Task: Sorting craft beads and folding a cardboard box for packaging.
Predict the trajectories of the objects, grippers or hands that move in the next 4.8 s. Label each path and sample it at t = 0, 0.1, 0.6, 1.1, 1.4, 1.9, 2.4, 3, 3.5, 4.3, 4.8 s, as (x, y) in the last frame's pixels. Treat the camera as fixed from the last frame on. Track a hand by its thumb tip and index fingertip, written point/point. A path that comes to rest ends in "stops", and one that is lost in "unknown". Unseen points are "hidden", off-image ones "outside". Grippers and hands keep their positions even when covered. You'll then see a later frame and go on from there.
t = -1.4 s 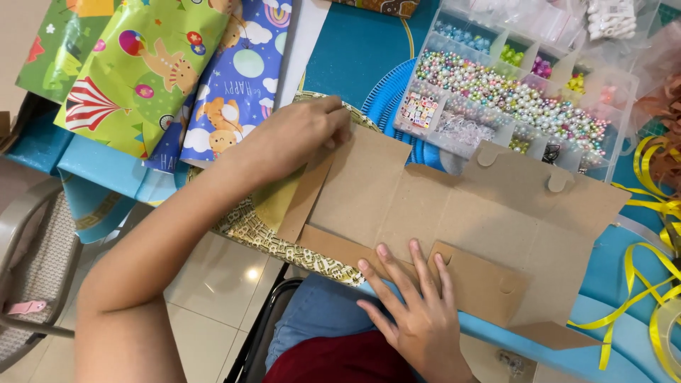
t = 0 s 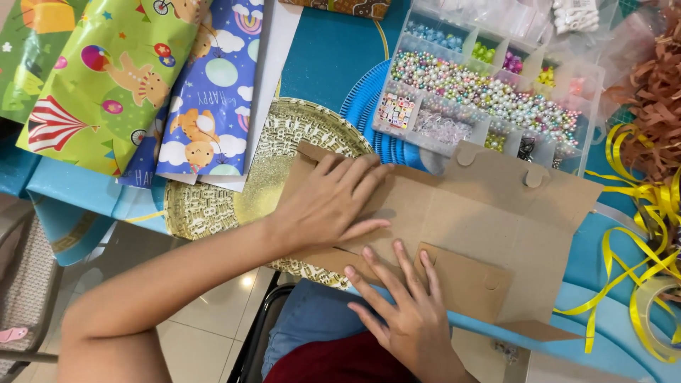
brown cardboard box blank: (434, 229) (435, 228) (434, 230) (416, 231) (415, 228) (417, 234) (414, 232) (412, 236) (410, 234) (411, 234) (402, 231)
left hand: (392, 229)/(395, 165) (406, 232)/(412, 158) (404, 271)/(423, 196) (457, 357)/(502, 296) (449, 346)/(504, 288) (444, 330)/(502, 287) (484, 343)/(501, 253) (489, 342)/(516, 255) (490, 342)/(518, 257) (490, 369)/(525, 283) (455, 306)/(469, 302)
right hand: (349, 302)/(347, 268) (351, 302)/(348, 268) (359, 314)/(357, 276) (506, 286)/(520, 254) (526, 268)/(533, 223) (526, 229)/(503, 205) (511, 268)/(483, 223) (576, 225)/(571, 205) (556, 268)/(528, 241) (658, 314)/(585, 266) (539, 320)/(565, 307)

